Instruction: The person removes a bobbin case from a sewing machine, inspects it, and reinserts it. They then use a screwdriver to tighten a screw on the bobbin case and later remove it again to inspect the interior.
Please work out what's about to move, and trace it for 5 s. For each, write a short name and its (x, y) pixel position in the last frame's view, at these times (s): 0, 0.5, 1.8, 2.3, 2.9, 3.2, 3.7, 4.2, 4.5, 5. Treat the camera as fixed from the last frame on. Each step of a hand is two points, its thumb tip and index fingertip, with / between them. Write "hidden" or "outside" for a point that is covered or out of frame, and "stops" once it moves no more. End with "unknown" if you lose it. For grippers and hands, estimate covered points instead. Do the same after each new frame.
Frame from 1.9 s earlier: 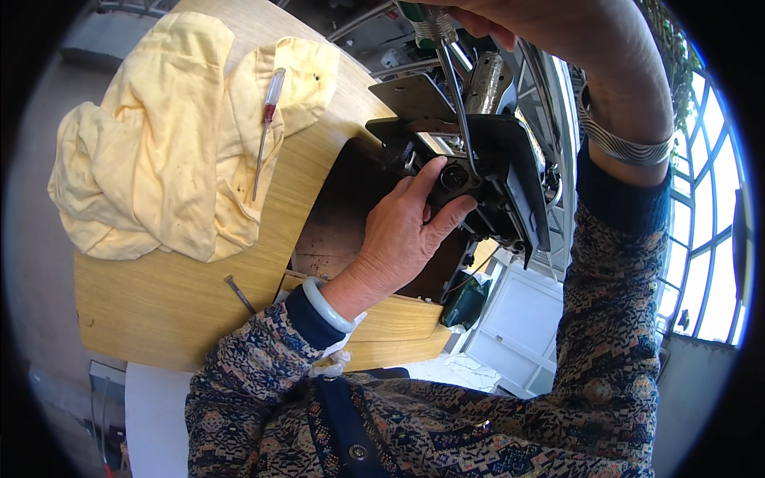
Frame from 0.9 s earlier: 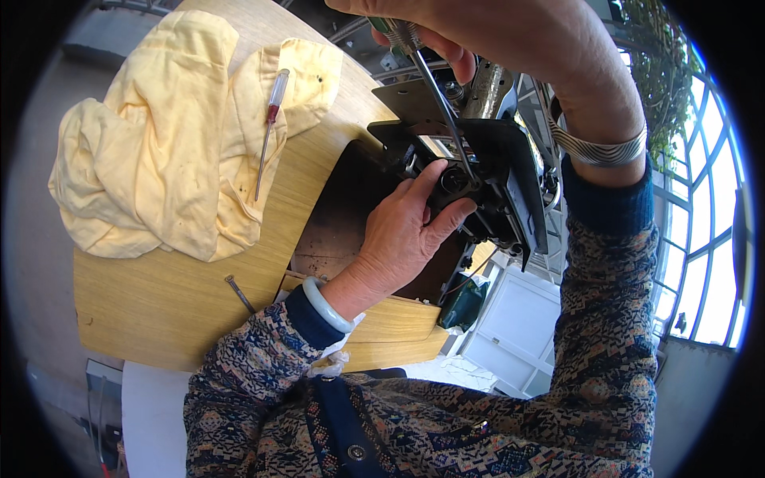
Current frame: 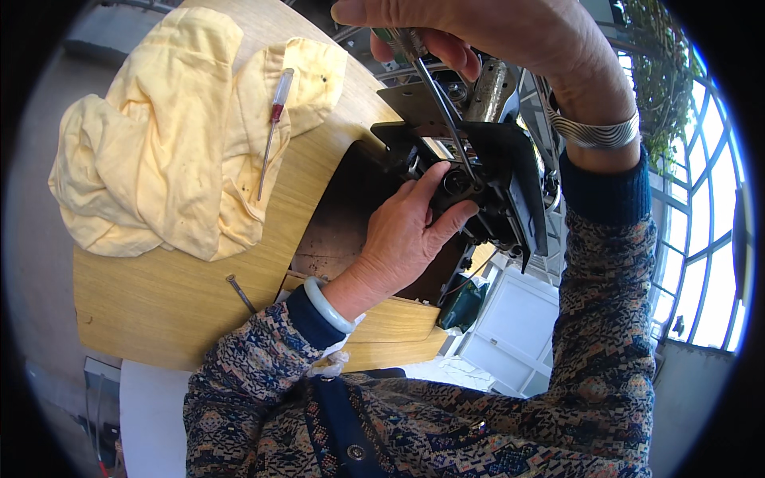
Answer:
right hand: (337, 6)/(383, 27) (316, 14)/(366, 39) (333, 18)/(389, 43) (348, 21)/(383, 44) (357, 26)/(390, 41) (364, 37)/(397, 52) (348, 42)/(390, 58) (381, 34)/(401, 55) (376, 40)/(406, 55) (376, 36)/(395, 58)

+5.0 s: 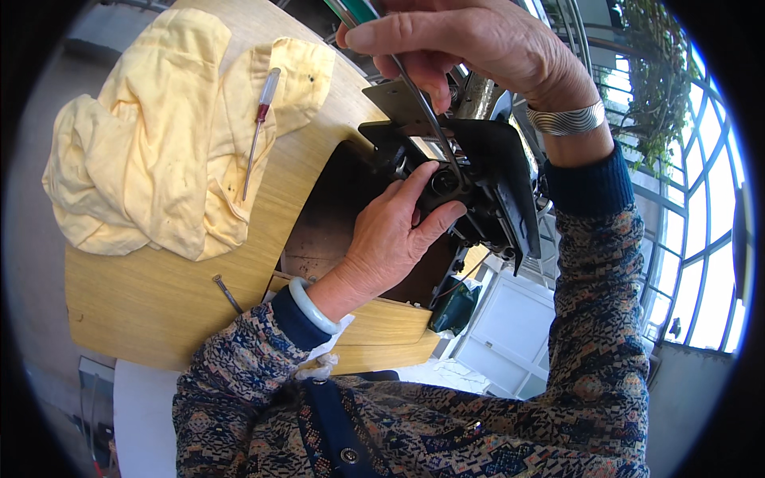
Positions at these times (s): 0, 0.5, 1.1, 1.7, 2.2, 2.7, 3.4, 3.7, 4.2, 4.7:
green-handled screwdriver: (400, 72) (395, 78) (394, 76) (402, 71) (402, 74) (395, 74) (391, 72) (378, 79) (359, 60) (373, 58)
round dark metal bobbin case: (443, 184) (443, 185) (445, 185) (444, 184) (445, 185) (445, 185) (440, 184) (438, 181) (421, 171) (433, 178)
left hand: (461, 211)/(433, 167) (462, 212)/(434, 169) (458, 212)/(432, 169) (458, 212)/(433, 167) (459, 213)/(432, 168) (459, 213)/(433, 169) (458, 211)/(431, 169) (455, 204)/(429, 166) (445, 190)/(424, 159) (453, 199)/(427, 162)
right hand: (359, 33)/(381, 56) (347, 51)/(379, 60) (341, 46)/(370, 58) (351, 26)/(373, 41) (364, 14)/(370, 34) (332, 38)/(352, 44) (328, 45)/(358, 55) (303, 53)/(340, 66) (289, 42)/(319, 50) (312, 17)/(350, 52)

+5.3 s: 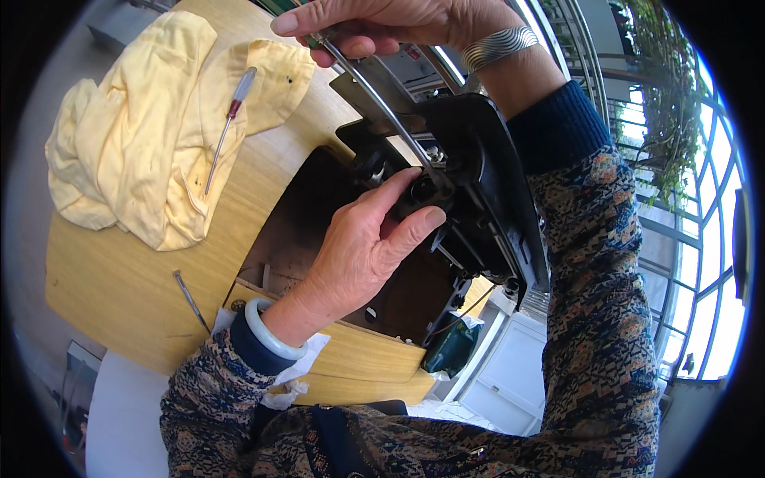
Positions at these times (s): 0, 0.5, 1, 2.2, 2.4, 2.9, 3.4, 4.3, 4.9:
green-handled screwdriver: (341, 60) (328, 75) (308, 90) (562, 312) (435, 353) (357, 357) (358, 356) (363, 359) (363, 361)
round dark metal bobbin case: (424, 191) (424, 196) (423, 196) (401, 179) (393, 180) (387, 182) (399, 191) (411, 193) (409, 197)
left hand: (443, 216)/(419, 178) (444, 219)/(420, 180) (444, 220)/(417, 183) (405, 197)/(389, 174) (400, 188)/(383, 168) (403, 190)/(385, 174) (413, 204)/(395, 186) (427, 200)/(403, 190) (424, 208)/(406, 196)
right hand: (274, 22)/(311, 51) (260, 56)/(309, 73) (252, 88)/(300, 88) (560, 313)/(552, 297) (422, 353)/(425, 349) (345, 351)/(358, 349) (351, 339)/(363, 351) (358, 342)/(366, 355) (358, 344)/(366, 355)

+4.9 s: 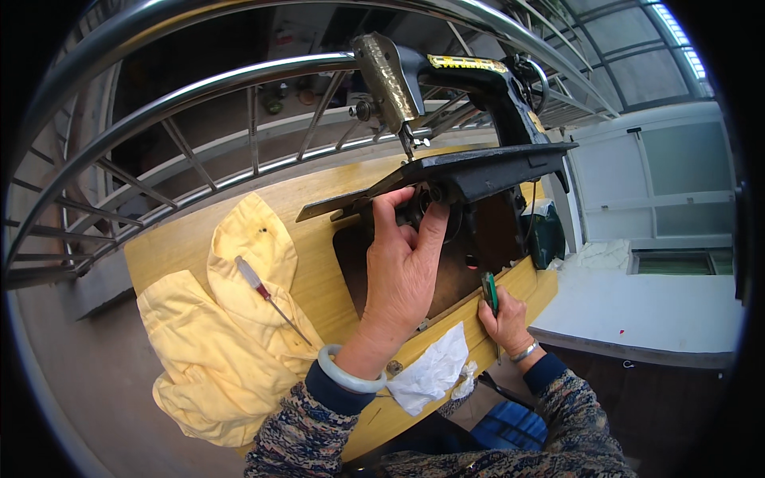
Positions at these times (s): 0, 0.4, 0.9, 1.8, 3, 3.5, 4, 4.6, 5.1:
round dark metal bobbin case: (421, 206) (423, 205) (427, 207) (428, 212) (438, 219) (433, 217) (439, 215) (443, 234) hidden
left hand: (439, 207)/(417, 202) (438, 207)/(414, 201) (444, 216)/(418, 201) (453, 227)/(419, 202) (462, 240)/(417, 194) (464, 238)/(416, 200) (471, 244)/(416, 201) (473, 256)/(421, 216) (477, 270)/(420, 210)

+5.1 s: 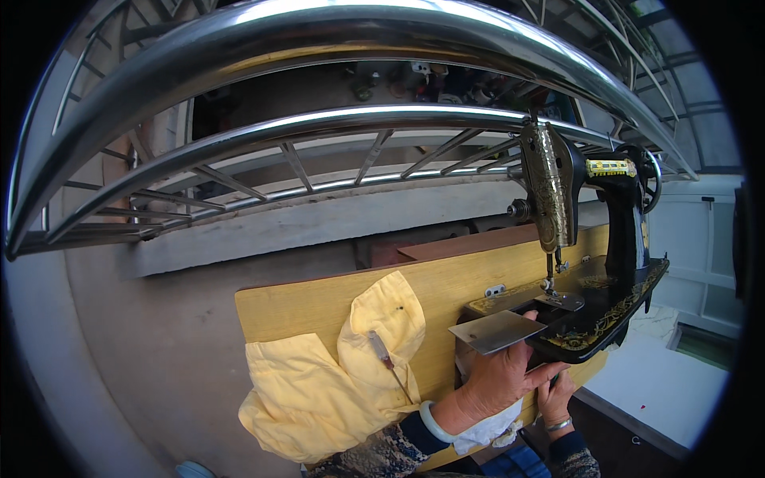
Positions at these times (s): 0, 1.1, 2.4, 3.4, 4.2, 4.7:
round dark metal bobbin case: hidden hidden (520, 334) (431, 352) (428, 360) (428, 360)
left hand: (558, 365)/(534, 307) (551, 363)/(533, 311) (532, 348)/(507, 316) (430, 358)/(406, 346) (391, 371)/(399, 350) (397, 388)/(401, 377)
right hand: (543, 375)/(552, 373) (541, 373)/(550, 376) (535, 361)/(544, 365) (533, 359)/(542, 364) (536, 358)/(545, 364) (527, 373)/(550, 356)

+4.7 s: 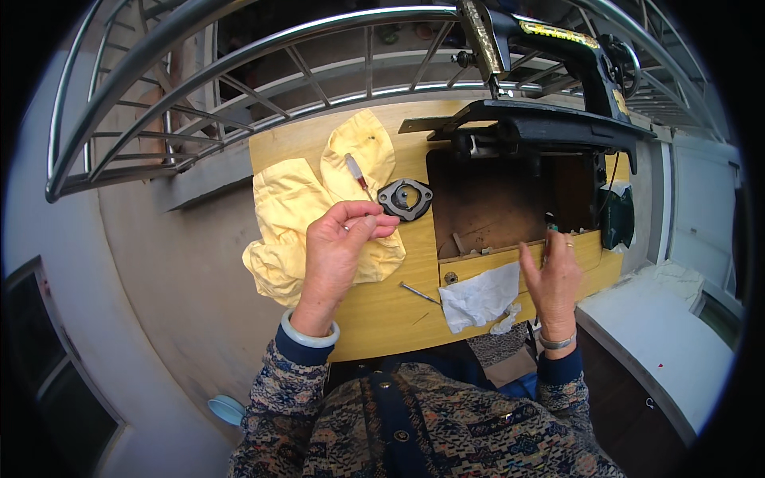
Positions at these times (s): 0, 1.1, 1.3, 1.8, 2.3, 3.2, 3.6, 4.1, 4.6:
round dark metal bobbin case: (405, 198) (421, 204) (432, 208) (438, 208) (440, 207) (442, 205) (454, 200) (468, 179) (494, 157)
left hand: (373, 214)/(379, 209) (391, 210)/(394, 202) (418, 218)/(418, 206) (443, 217)/(443, 208) (440, 214)/(447, 204) (449, 219)/(433, 173) (462, 222)/(458, 182) (463, 199)/(459, 163) (490, 174)/(486, 143)
right hand: (522, 250)/(545, 234) (425, 227)/(439, 180) (429, 233)/(446, 186) (432, 231)/(445, 192) (432, 228)/(440, 190) (443, 229)/(457, 184) (452, 218)/(465, 175) (461, 219)/(490, 158) (504, 239)/(515, 211)

